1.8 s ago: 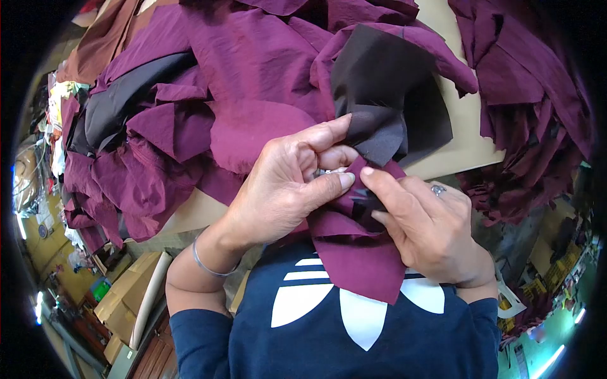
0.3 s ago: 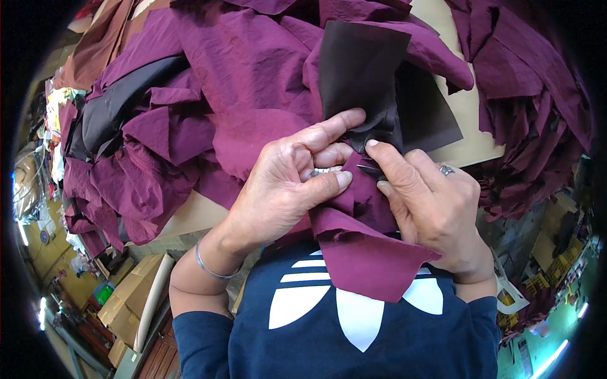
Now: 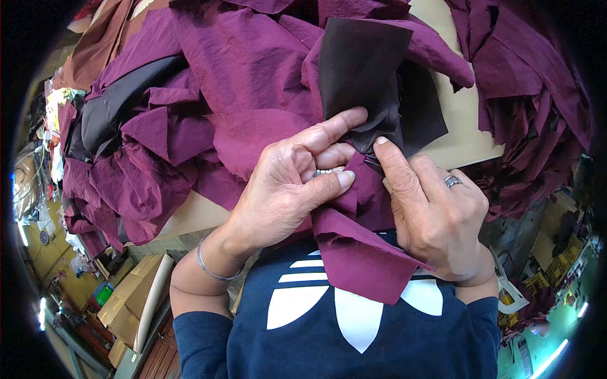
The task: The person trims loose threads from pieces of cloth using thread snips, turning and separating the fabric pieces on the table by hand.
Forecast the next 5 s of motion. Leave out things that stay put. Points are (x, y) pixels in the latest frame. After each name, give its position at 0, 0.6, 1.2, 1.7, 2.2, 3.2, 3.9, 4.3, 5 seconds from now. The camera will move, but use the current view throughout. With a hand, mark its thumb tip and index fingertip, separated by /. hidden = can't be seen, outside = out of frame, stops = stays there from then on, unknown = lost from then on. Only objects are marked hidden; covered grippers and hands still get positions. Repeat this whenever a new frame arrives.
black thread snips: (376, 163) (376, 164) (369, 156) (350, 134) (337, 120) (491, 166) hidden hidden hidden
maroon zippered garment piece with dark lining: (270, 99) (267, 101) (269, 108) (286, 82) (324, 70) (419, 73) hidden hidden hidden
left hand: (354, 176)/(360, 116) (361, 180)/(366, 119) (365, 193)/(365, 127) (362, 192)/(387, 170) (316, 68)/(323, 62) (328, 38)/outside unknown
right hand: (401, 182)/(387, 142) (396, 184)/(389, 142) (392, 180)/(383, 143) (548, 188)/(563, 138) (344, 135)/(342, 103) (499, 159)/(504, 127) unknown

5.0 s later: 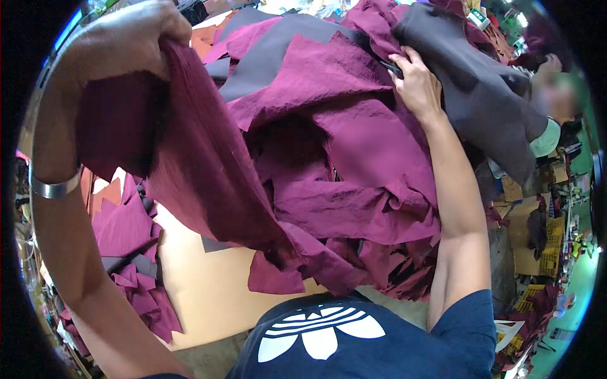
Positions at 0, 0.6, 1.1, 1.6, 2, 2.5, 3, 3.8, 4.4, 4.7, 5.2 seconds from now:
black thread snips: (395, 70) (381, 125) (363, 182) (356, 188) (368, 107) (365, 117) (363, 121) (342, 142) (349, 139) (335, 163) (286, 248)
maroon zippered garment piece with dark lining: (223, 166) (298, 120) (356, 92) (358, 120) (340, 109) (328, 104) (334, 93) (311, 110) (303, 99) (288, 104) (288, 104)
stack of maroon and gray cloth pieces: (341, 175) (341, 175) (341, 175) (341, 175) (341, 175) (315, 201) (324, 194) (319, 221) (316, 213) (303, 212) (303, 212)

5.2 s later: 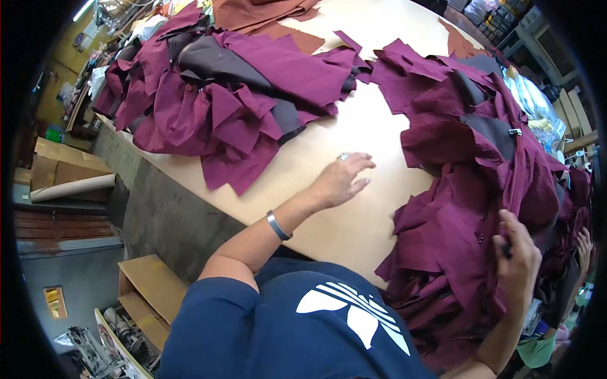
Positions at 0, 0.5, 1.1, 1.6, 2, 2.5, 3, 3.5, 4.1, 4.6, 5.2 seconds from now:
black thread snips: (506, 250) (317, 129) (308, 130) (301, 131) (307, 97) (344, 111) (346, 119) (341, 149) (371, 121) (354, 148) (369, 179)
maroon zippered garment piece with dark lining: (280, 66) (280, 66) (271, 60) (282, 79) (279, 77) (272, 111) (266, 114) (251, 111) (249, 116) (245, 110) (286, 153)
left hand: (366, 181)/(372, 164) (229, 95)/(233, 81) (232, 88)/(232, 80) (223, 64)/(223, 56) (283, 74)/(285, 59) (223, 103)/(223, 97) (230, 80)/(227, 64) (295, 128)/(308, 125) (309, 153)/(314, 149) (301, 124)/(303, 105) (330, 212)/(338, 208)
right hand: (501, 238)/(507, 214) (314, 131)/(314, 116) (335, 51)/(339, 57) (304, 126)/(303, 121) (300, 99)/(306, 83) (325, 103)/(350, 97) (331, 109)/(345, 107) (325, 138)/(328, 132) (363, 127)/(367, 118) (333, 141)/(339, 150) (446, 228)/(428, 215)

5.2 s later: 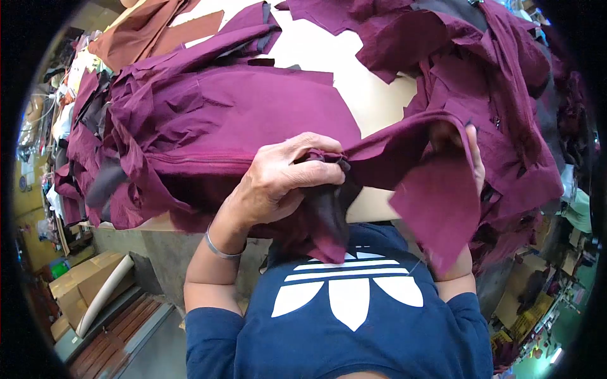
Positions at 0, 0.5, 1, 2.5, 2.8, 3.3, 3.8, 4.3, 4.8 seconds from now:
black thread snips: (352, 118) (377, 136) (356, 123) (334, 136) (331, 136) (329, 136) (328, 137) (329, 138) (357, 116)
maroon zippered garment piece with dark lining: (242, 142) (244, 120) (235, 118) (231, 119) (231, 118) (233, 118) (234, 118) (236, 119) (232, 114)
left hand: (329, 181)/(334, 173) (315, 162)/(317, 154) (311, 126)/(301, 137) (316, 141)/(325, 116) (319, 141)/(327, 115) (320, 141)/(329, 115) (321, 143)/(330, 117) (321, 143)/(328, 114) (320, 139)/(304, 107)
right hand: (468, 130)/(442, 125) (355, 134)/(348, 112) (336, 126)/(333, 112) (344, 149)/(338, 121) (345, 148)/(338, 120) (346, 149)/(339, 121) (347, 149)/(339, 122) (349, 154)/(339, 127) (337, 126)/(337, 115)

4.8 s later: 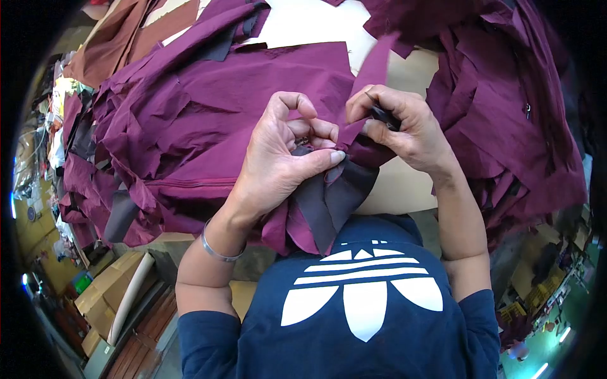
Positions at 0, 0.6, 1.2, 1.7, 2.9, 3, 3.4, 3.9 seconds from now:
black thread snips: (383, 117) (333, 169) (373, 127) (379, 171) (429, 173) (420, 173) (417, 147) (397, 165)
maroon zippered garment piece with dark lining: (223, 133) (241, 188) (217, 109) (240, 103) (255, 106) (260, 105) stops
left hand: (340, 153)/(315, 111) (253, 107)/(265, 80) (318, 116)/(315, 72) (339, 115)/(337, 74) (363, 161)/(353, 99) stops
right hand: (359, 130)/(358, 115) (316, 122)/(277, 97) (368, 118)/(350, 94) (361, 152)/(371, 137) (392, 167)/(395, 133) (383, 169)/(381, 142) (394, 163)/(398, 120) (386, 171)/(381, 135)

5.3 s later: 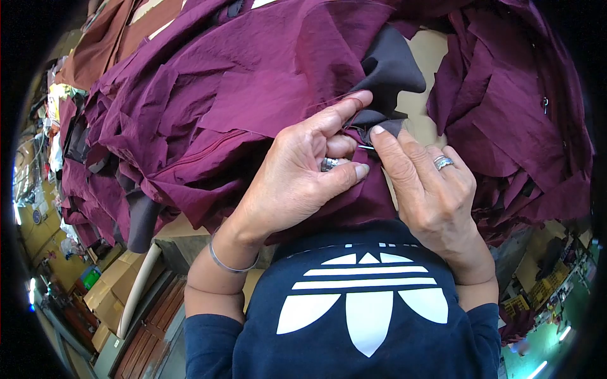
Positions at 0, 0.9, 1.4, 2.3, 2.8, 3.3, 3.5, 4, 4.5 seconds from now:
black thread snips: (373, 151) (415, 150) (396, 146) hidden (290, 172) (322, 245) (328, 232) hidden hidden
maroon zippered garment piece with dark lining: (247, 109) (245, 108) (221, 128) (207, 193) (287, 131) (293, 114) (295, 111) (286, 162) (309, 139)
left hand: (365, 172)/(366, 99) (369, 175)/(361, 91) (311, 153)/(305, 102) (313, 227)/(317, 205) (269, 154)/(281, 144) (299, 174)/(305, 156) (307, 185)/(317, 157) (292, 221)/(313, 211) (329, 255)/(341, 251)
right hand: (396, 162)/(382, 130) (395, 162)/(401, 118) (386, 160)/(379, 125) unknown

